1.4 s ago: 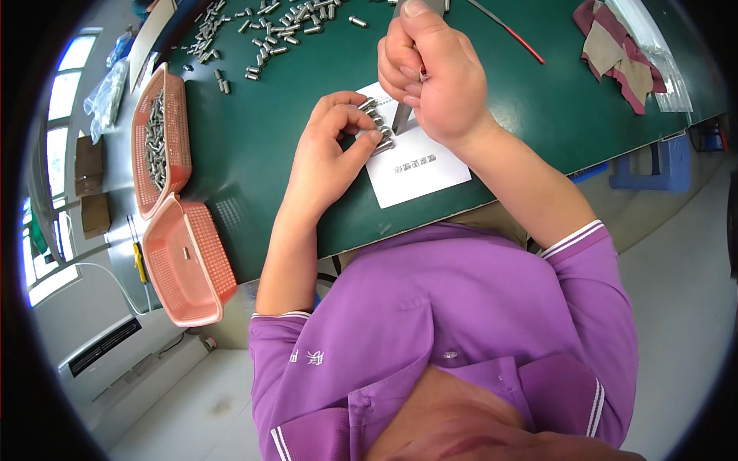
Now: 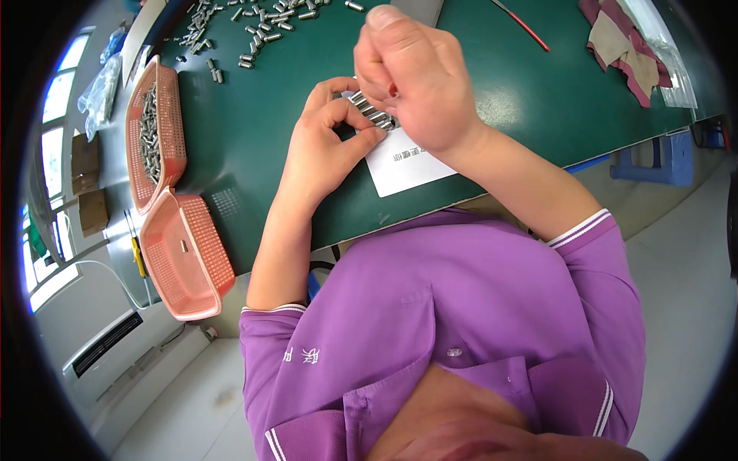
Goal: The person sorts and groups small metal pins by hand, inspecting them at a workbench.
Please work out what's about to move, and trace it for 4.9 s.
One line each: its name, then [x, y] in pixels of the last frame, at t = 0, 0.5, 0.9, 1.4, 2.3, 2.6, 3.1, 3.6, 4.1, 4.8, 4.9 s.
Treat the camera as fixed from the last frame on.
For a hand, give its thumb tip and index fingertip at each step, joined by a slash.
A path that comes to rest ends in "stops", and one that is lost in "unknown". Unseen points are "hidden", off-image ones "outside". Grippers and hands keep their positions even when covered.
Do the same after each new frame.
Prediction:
flat metal blade tool: [393, 92] [410, 98] [405, 102] [403, 98] [546, 155] [573, 138] [539, 42] [514, 65] stops
white printed paper card: [408, 150] [408, 150] [408, 150] [408, 150] [401, 125] [416, 118] [435, 113] [394, 102] stops
small bunch of metal pins: [371, 111] [373, 110] [372, 110] [372, 111] [363, 128] [349, 148] [361, 140] [353, 147] [355, 155] [352, 163] [352, 163]
left hand: [375, 137]/[364, 132] [369, 131]/[361, 124] [370, 118]/[362, 114] [371, 120]/[362, 120] [373, 143]/[366, 118] [357, 162]/[351, 139] [360, 168]/[371, 148] [360, 168]/[334, 118] [344, 176]/[331, 125] [338, 186]/[323, 135] [331, 186]/[323, 136]
right hand: [376, 7]/[380, 82] outside/[398, 57] outside/[395, 60] outside/[402, 61] [439, 176]/[429, 156] [478, 141]/[463, 135] [486, 86]/[468, 81] [386, 142]/[358, 119] [382, 156]/[368, 140] [366, 173]/[359, 150] [367, 171]/[360, 151]

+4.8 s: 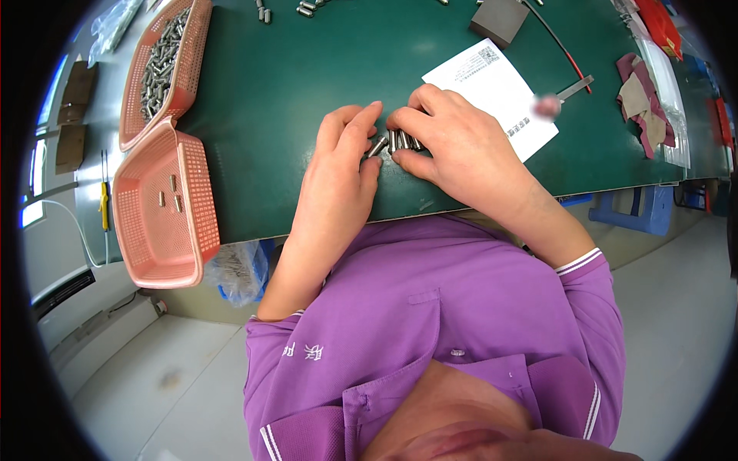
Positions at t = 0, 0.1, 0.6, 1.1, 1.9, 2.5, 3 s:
small bunch of metal pins: [397, 142] [396, 142] [412, 139] [410, 138] [366, 147] [388, 146] [386, 144]
left hand: [371, 163]/[378, 104] [362, 161]/[375, 106] [371, 154]/[380, 94] [399, 163]/[396, 95] [323, 143]/[333, 99] [351, 157]/[362, 104] [367, 162]/[370, 129]
right hand: [408, 156]/[409, 130] [410, 155]/[409, 131] [433, 151]/[422, 121] [439, 146]/[423, 114] [415, 170]/[398, 133] [420, 162]/[402, 122] unknown

